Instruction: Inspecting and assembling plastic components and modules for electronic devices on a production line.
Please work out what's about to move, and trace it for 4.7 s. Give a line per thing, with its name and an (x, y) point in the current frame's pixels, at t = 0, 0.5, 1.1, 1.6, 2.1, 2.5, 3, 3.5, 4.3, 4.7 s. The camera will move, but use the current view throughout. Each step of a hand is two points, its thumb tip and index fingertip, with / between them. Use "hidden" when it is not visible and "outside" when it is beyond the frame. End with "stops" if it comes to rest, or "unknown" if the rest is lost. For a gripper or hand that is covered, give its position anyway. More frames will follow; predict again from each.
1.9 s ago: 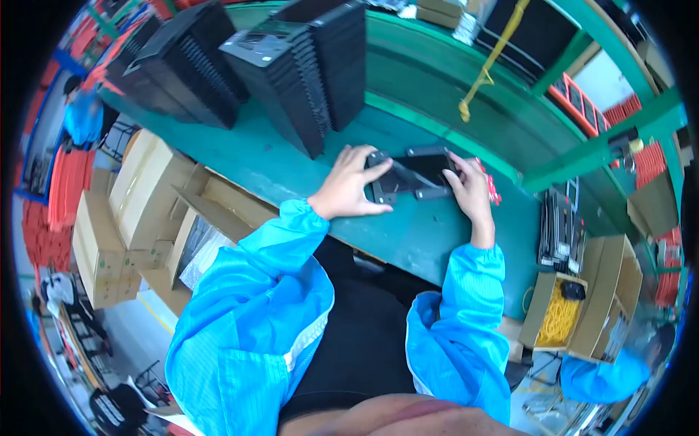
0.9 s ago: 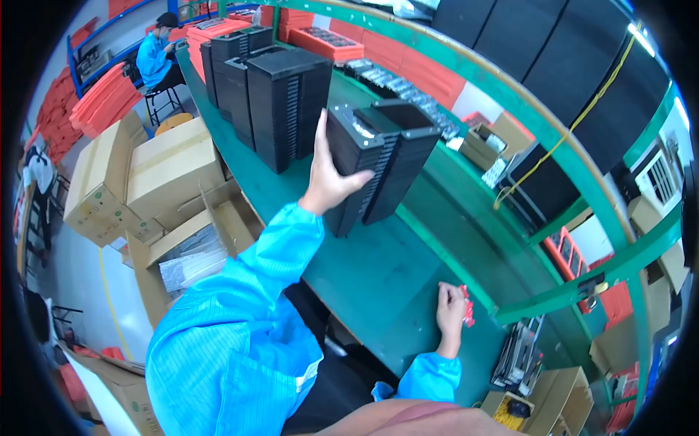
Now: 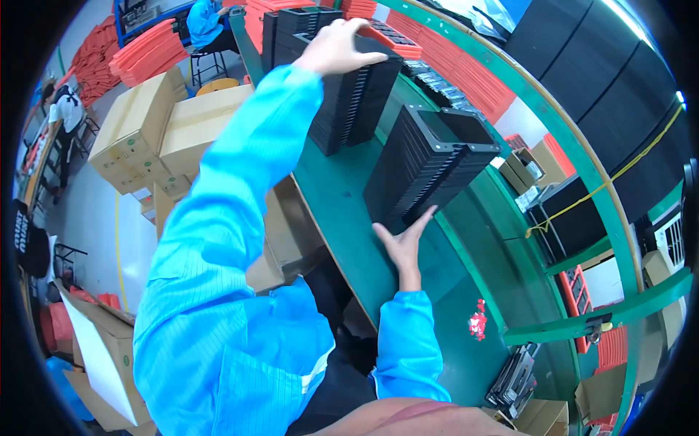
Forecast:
black square cover pad: (374, 51) (370, 52) (361, 49) (355, 45) (383, 47) (445, 118) (448, 124) (442, 119) stops
left hand: (378, 57)/(367, 24) (348, 68)/(363, 43) (353, 63)/(363, 40) (353, 54)/(363, 35) (388, 62)/(401, 34) (451, 135)/(465, 97) (465, 157)/(461, 104) (338, 116)/(324, 91) (354, 79)/(336, 49) (346, 60)/(341, 46)

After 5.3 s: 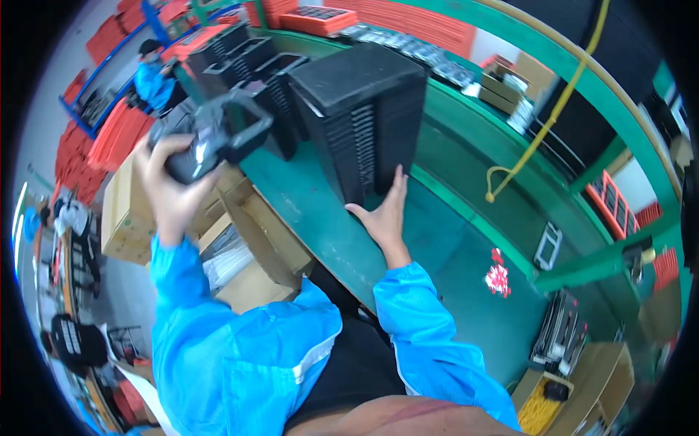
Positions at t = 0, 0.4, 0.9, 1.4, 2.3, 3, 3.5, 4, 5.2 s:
tall stack of black fixture trays: (366, 140) (368, 137) (335, 120) (318, 104) (327, 117) stops
black square cover pad: (357, 74) (368, 71) (336, 60) (309, 47) (302, 52) stops
dark gray fixture plate: (213, 131) (270, 223) (276, 227) (295, 238) (425, 244) (410, 246) (421, 253) (430, 272) (409, 228)
black glossy phone-size panel: hidden (274, 219) (284, 227) (298, 235) (425, 242) (382, 183) (374, 189) stops
left hand: (210, 169)/(186, 143) (241, 249)/(241, 219) (268, 263)/(262, 232) (287, 276)/(276, 243) (395, 269)/(406, 228) (375, 203)/(364, 168) (394, 291)/(389, 239) (396, 311)/(387, 268) (421, 308)/(406, 277)
right hand: (350, 207)/(404, 167) (361, 206)/(418, 165) (348, 187)/(394, 144) (343, 159)/(378, 124) (459, 239)/(460, 233) (453, 239)/(460, 220) (417, 278)/(479, 239) (429, 308)/(491, 277) (432, 314)/(487, 280)

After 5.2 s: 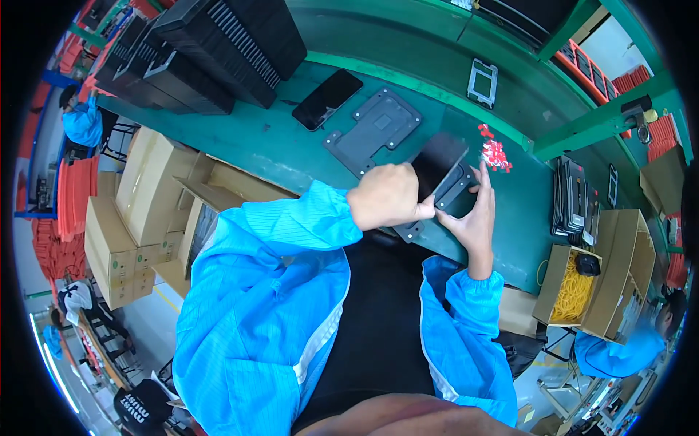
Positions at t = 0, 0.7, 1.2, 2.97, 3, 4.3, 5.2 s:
dark gray fixture plate: (446, 196) (423, 187) (412, 163) (384, 122) (384, 122) hidden hidden
dark gray fixture plate: hidden hidden (445, 202) (438, 187) (442, 183) (395, 122) (395, 122)
dark gray fixture plate: hidden hidden hidden hidden hidden (430, 181) (418, 190)
black glossy phone-size panel: (437, 166) (332, 98) (332, 98) hidden hidden hidden hidden
black glossy phone-size panel: hidden hidden hidden hidden hidden (432, 177) (324, 95)
left hand: (425, 208)/(397, 181) (392, 166)/(368, 119) (390, 213)/(373, 157) (388, 171)/(369, 122) (410, 203)/(396, 144) (424, 215)/(406, 169) (376, 163)/(367, 119)

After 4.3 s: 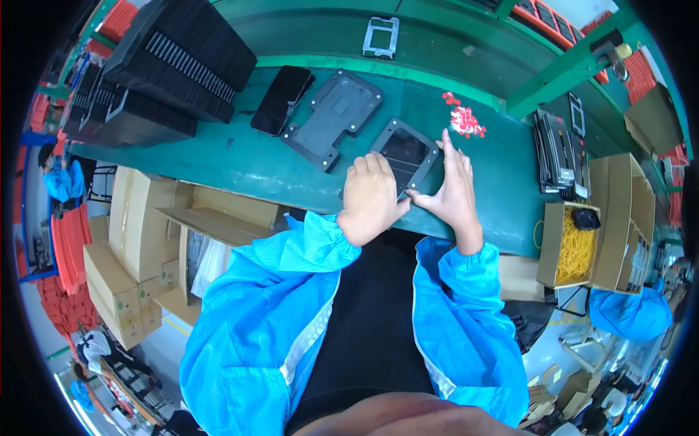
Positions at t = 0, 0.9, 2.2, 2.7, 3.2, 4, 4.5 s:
dark gray fixture plate: (332, 119) (332, 119) (365, 161) (372, 161) (368, 159) (383, 144) (387, 144)
dark gray fixture plate: (402, 161) (392, 173) hidden hidden hidden hidden hidden
black glossy phone-size panel: (401, 158) (278, 98) stops
silver phone mid-frame: (381, 37) (381, 37) (345, 32) (401, 39) (341, 155) (391, 143) (391, 143)
phone display panel: hidden hidden hidden hidden hidden (567, 156) (494, 152)
left hand: (403, 198)/(374, 155) (341, 155)/(323, 113) (345, 203)/(336, 143) (315, 144)/(283, 108) (350, 199)/(321, 133) (362, 182)/(357, 137) (395, 212)/(402, 167)
right hand: (415, 193)/(448, 130) (419, 194)/(447, 135) (365, 29)/(366, 23) (425, 43)/(433, 45) (390, 159)/(399, 156) (565, 151)/(576, 147) (493, 187)/(499, 171)

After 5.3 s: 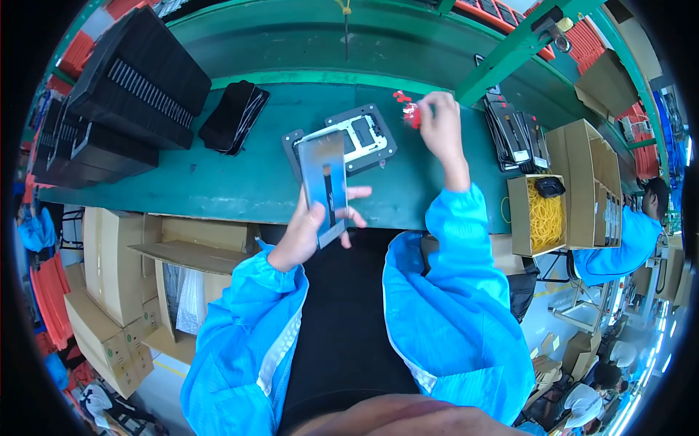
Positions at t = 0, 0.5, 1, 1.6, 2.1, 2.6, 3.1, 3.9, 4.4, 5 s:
dark gray fixture plate: hidden hidden hidden hidden hidden hidden hidden (350, 161) (365, 154) (355, 158)
dark gray fixture plate: (344, 145) (344, 145) (344, 145) (353, 141) (349, 141) (337, 146) (328, 144) (317, 103) stops
phone display panel: (324, 187) (328, 156) (338, 134) (341, 143) (339, 145) (338, 144) (330, 141) (319, 100) stops
yellow rubber-band cord with pin tool: (345, 9) (345, 9) (345, 9) (345, 9) (345, 9) (345, 9) (405, 52) (447, 112) (430, 48) (406, 17)
left hand: (319, 196)/(346, 168) (277, 157)/(332, 151) (337, 158)/(318, 110) (341, 162)/(325, 110) (340, 165)/(325, 118) (305, 174)/(296, 138) (319, 181)/(313, 136) (311, 138)/(305, 104) (334, 201)/(325, 137) (327, 214)/(317, 151)
right hand: (417, 98)/(426, 102) (361, 221)/(344, 223) (400, 91)/(390, 88) (370, 129)/(365, 107) (369, 133)/(368, 108) (375, 127)/(372, 103) (405, 100)/(383, 146) (395, 188)/(389, 211) (411, 128)/(417, 140) (412, 111)/(413, 113)

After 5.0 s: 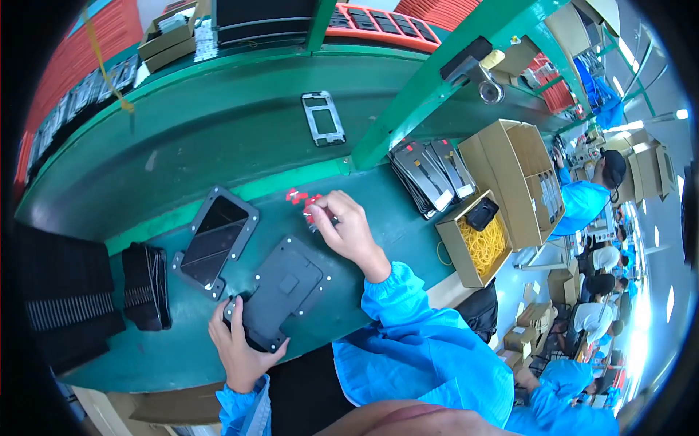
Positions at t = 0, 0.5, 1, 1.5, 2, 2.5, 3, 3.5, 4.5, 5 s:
silver phone mid-frame: (323, 118) (323, 118) (310, 124) (259, 133) (277, 240) (271, 300) (276, 305) (276, 305) (271, 295) (264, 289)
phone display panel: hidden hidden hidden hidden hidden hidden (431, 166) (375, 248) (221, 354) (219, 342)
left hand: (278, 340)/(239, 297) (270, 334)/(230, 292) (279, 329)/(232, 290) (286, 337)/(231, 296) (284, 332)/(216, 292) (277, 330)/(253, 299) (266, 346)/(232, 331) (307, 375)/(284, 346) (269, 342)/(193, 326) (272, 340)/(203, 306)
right hand: (313, 210)/(315, 211) (300, 214)/(308, 216) (300, 157)/(300, 149) (268, 121)/(272, 116) (299, 222)/(300, 213) (284, 277)/(291, 272) (420, 178)/(421, 167) (386, 270)/(387, 263) (299, 285)/(296, 275) (275, 271)/(288, 264)

